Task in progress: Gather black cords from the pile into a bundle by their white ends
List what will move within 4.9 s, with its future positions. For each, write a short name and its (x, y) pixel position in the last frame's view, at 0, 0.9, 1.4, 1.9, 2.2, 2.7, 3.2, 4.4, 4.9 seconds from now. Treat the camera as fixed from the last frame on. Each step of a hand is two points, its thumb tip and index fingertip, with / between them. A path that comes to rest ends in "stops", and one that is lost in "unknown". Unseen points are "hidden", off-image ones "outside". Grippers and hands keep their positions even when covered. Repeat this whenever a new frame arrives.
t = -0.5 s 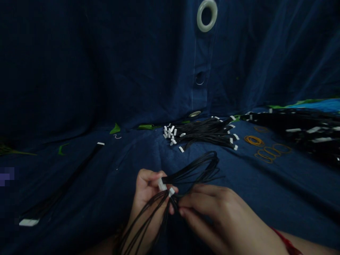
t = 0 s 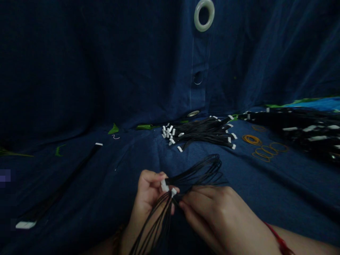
looped black cord bundle with white ends: (170, 190) (168, 179) (170, 197) (171, 199) (175, 204) (177, 199) (179, 195) (169, 174) (166, 173)
left hand: (174, 194)/(160, 181) (171, 178)/(162, 171) (171, 200)/(162, 187) (168, 202)/(162, 188) (173, 208)/(168, 195) (179, 199)/(171, 191) (182, 195)/(177, 187) (169, 173)/(169, 161) (165, 171)/(162, 160)
right hand: (188, 205)/(185, 219) (258, 108)/(241, 112) (195, 205)/(196, 221) (194, 206)/(200, 223) (196, 208)/(200, 227) (194, 200)/(194, 213) (191, 199)/(181, 194) (220, 190)/(206, 179) unknown

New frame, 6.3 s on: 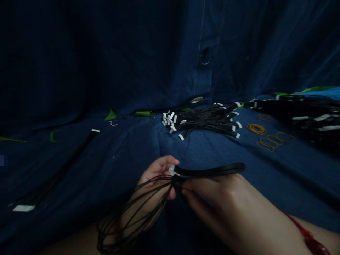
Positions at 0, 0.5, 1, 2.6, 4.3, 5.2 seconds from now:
looped black cord bundle with white ends: (174, 178) (172, 170) (175, 177) (168, 166) (171, 170) (175, 182)
left hand: (175, 169)/(176, 161) (176, 171)/(172, 157) (179, 174)/(174, 163) (171, 167)/(167, 152) (175, 171)/(170, 157) (179, 178)/(173, 167)
right hand: (191, 191)/(181, 194) (245, 130)/(235, 141) (206, 185)/(203, 196) (221, 203)/(203, 208) (241, 193)/(243, 223) (207, 194)/(204, 205)

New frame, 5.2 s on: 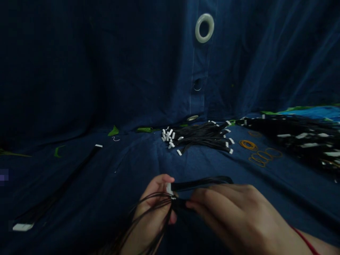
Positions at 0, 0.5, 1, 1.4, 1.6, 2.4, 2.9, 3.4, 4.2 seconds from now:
looped black cord bundle with white ends: (173, 196) (174, 200) (175, 202) (180, 206) (176, 195) (172, 194) (171, 192) (172, 190) (169, 182)
right hand: (199, 204)/(198, 216) (217, 214)/(198, 215) (218, 215)/(200, 218) (214, 219)/(198, 225) (211, 204)/(201, 210) (200, 217)/(192, 224) (190, 214)/(183, 223) (189, 206)/(184, 217) (239, 148)/(226, 152)

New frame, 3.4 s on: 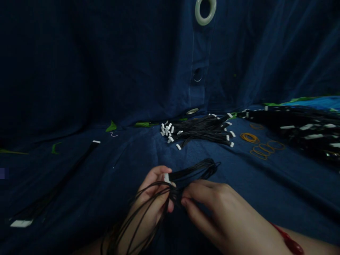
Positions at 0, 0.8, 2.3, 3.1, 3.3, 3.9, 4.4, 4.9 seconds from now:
looped black cord bundle with white ends: (171, 185) (167, 177) (173, 198) (167, 177) (166, 176) (171, 187) (171, 188) (170, 184)
right hand: (188, 201)/(184, 212) (243, 140)/(228, 145) (205, 208)/(202, 219) (224, 191)/(218, 186) unknown

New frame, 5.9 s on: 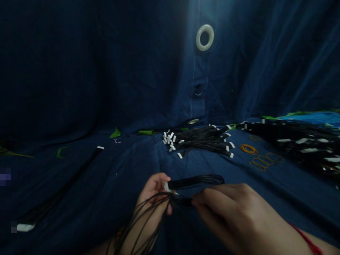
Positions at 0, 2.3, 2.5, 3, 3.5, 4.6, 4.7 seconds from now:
looped black cord bundle with white ends: (171, 193) (180, 213) (180, 212) (182, 206) (171, 189) stops
left hand: (175, 190)/(168, 180) (176, 214)/(174, 202) (176, 214)/(176, 203) (181, 206)/(179, 193) (174, 188)/(168, 177) (173, 190)/(168, 180) (173, 190)/(167, 179)
right hand: (202, 205)/(199, 216) (214, 222)/(204, 233) unknown

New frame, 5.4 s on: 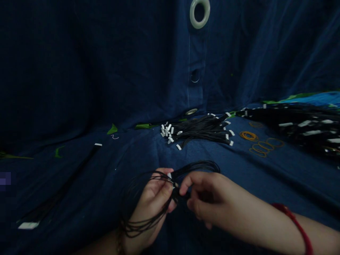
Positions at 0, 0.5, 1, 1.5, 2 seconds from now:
looped black cord bundle with white ends: (173, 182) (173, 187) (174, 203) (174, 203) (179, 205)
left hand: (176, 181)/(170, 171) (174, 184)/(170, 175) (169, 201)/(168, 193) (171, 204)/(170, 196) (173, 204)/(176, 197)
right hand: (193, 204)/(181, 202) (259, 106)/(250, 112) (202, 201)/(198, 218) (205, 206)/(205, 226) (198, 208)/(199, 224)

